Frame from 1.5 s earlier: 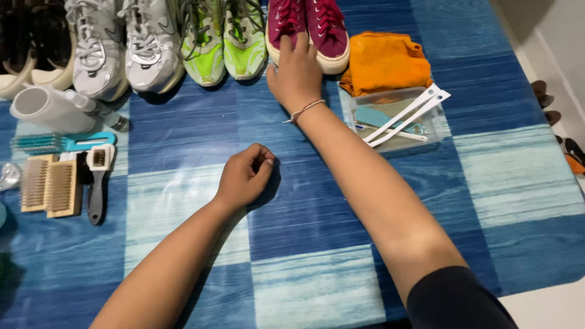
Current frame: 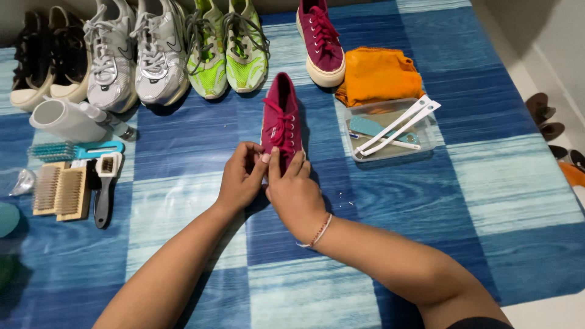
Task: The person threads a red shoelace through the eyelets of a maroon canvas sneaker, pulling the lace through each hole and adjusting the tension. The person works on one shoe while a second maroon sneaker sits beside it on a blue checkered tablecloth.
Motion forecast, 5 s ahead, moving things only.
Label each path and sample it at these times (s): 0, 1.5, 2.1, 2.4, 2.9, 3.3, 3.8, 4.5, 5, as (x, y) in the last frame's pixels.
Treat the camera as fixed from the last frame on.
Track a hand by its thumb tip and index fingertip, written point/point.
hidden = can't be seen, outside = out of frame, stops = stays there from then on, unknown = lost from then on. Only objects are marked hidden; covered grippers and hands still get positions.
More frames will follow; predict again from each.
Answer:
maroon canvas sneaker: (282, 123) (257, 134) (258, 137) (258, 137) (257, 138) (259, 143) stops
maroon canvas sneaker: (321, 40) (313, 50) (303, 79) (301, 104) (301, 128) (300, 131) (301, 142) stops
left hand: (266, 155)/(263, 152) (239, 156)/(237, 150) (240, 161)/(244, 131) (240, 162)/(244, 133) (241, 160)/(243, 138) (242, 165)/(246, 141) (241, 163)/(243, 143) (240, 161)/(238, 148) (242, 163)/(237, 151)
right hand: (274, 177)/(276, 145) (292, 79)/(312, 59) (286, 115)/(304, 101) (288, 146)/(303, 131) (284, 172)/(303, 148) (286, 134)/(301, 106) (287, 146)/(307, 129) (283, 144)/(298, 112) (284, 137)/(294, 114)

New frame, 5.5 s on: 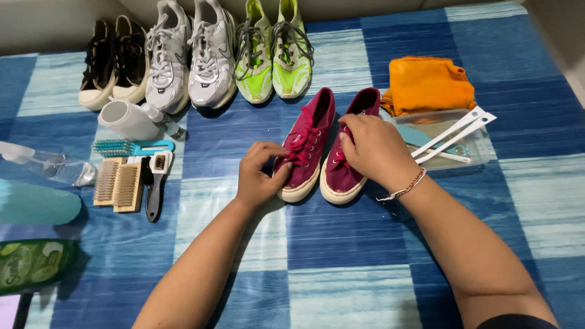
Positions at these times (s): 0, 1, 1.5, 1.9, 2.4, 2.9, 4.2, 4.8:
red shoelace: (301, 146) (309, 143) (313, 136) (313, 136) (308, 141) (308, 143) stops
left hand: (292, 163)/(288, 155) (305, 144)/(307, 128) (320, 142)/(318, 127) (318, 137)/(316, 130) (292, 126)/(301, 122) (301, 142)/(296, 132) (303, 144)/(299, 149) (296, 148)/(297, 154)
right hand: (341, 137)/(340, 124) (348, 130)/(345, 116) (476, 113)/(489, 96) (472, 120)/(477, 109) (439, 102)/(452, 84) (364, 127)/(360, 118) (352, 129)/(348, 121) (315, 145)/(311, 132)

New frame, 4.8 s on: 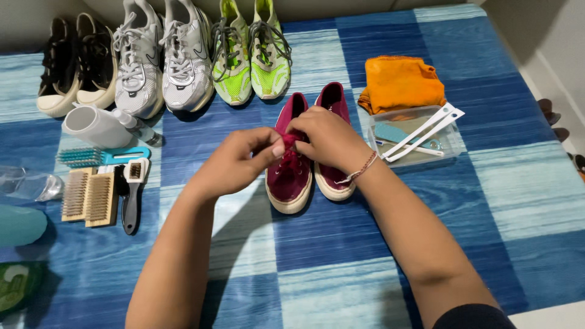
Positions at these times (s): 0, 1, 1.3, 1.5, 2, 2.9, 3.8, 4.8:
red shoelace: (289, 149) (293, 151) (293, 152) (294, 156) (294, 157) (281, 140) (306, 163) (299, 155)
left hand: (278, 151)/(279, 158) (289, 143)/(294, 135) (289, 140)/(291, 136) (291, 140)/(292, 143) (293, 153)/(289, 150) (155, 85)/(170, 96) (292, 146)/(294, 137) (289, 149)/(294, 140)
right hand: (296, 147)/(292, 134) (301, 139)/(297, 135) (304, 139)/(301, 137) (305, 139)/(305, 139) (301, 143)/(302, 138) (308, 144)/(310, 142) (352, 184)/(356, 179) (310, 138)/(300, 135)

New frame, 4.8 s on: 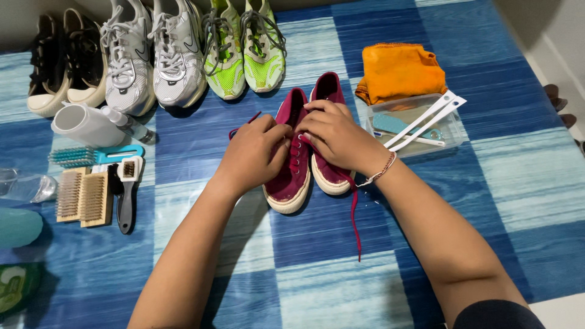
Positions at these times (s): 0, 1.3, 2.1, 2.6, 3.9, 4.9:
red shoelace: (296, 151) (292, 146) (284, 146) (294, 148) (284, 149) (290, 145)
left hand: (285, 145)/(290, 135) (279, 126)/(287, 131) (245, 109)/(243, 117) (292, 133)/(292, 134) (243, 110)/(250, 113) (280, 135)/(284, 127)

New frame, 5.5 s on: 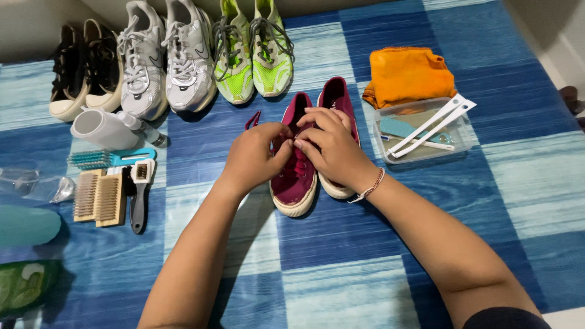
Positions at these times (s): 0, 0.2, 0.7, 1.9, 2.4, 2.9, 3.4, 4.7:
left hand: (290, 143)/(292, 135) (287, 142)/(289, 137) (290, 142)/(291, 135) (290, 141)/(290, 137) (290, 142)/(291, 136) (289, 140)/(290, 137) (287, 144)/(288, 138) (289, 154)/(290, 152)
right hand: (297, 141)/(301, 142) (315, 127)/(320, 132) (291, 151)/(295, 142) (302, 138)/(308, 138) (301, 140)/(305, 138) (332, 143)/(342, 141) (309, 137)/(313, 134) (310, 135)/(304, 134)

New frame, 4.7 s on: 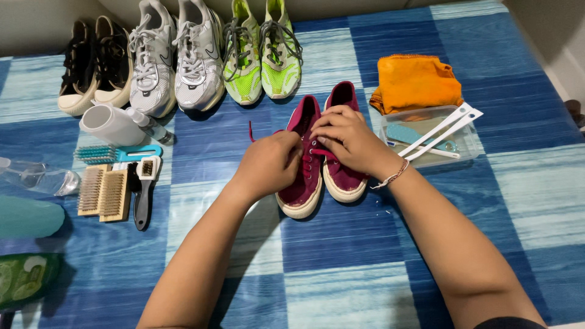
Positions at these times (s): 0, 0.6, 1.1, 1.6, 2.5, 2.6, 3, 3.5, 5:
left hand: (296, 157)/(297, 154) (293, 151)/(292, 150) (287, 154)/(282, 157) (300, 155)/(296, 155) (288, 153)/(293, 141) (291, 153)/(294, 141) (288, 150)/(290, 145) (292, 152)/(301, 131) (293, 150)/(295, 146)

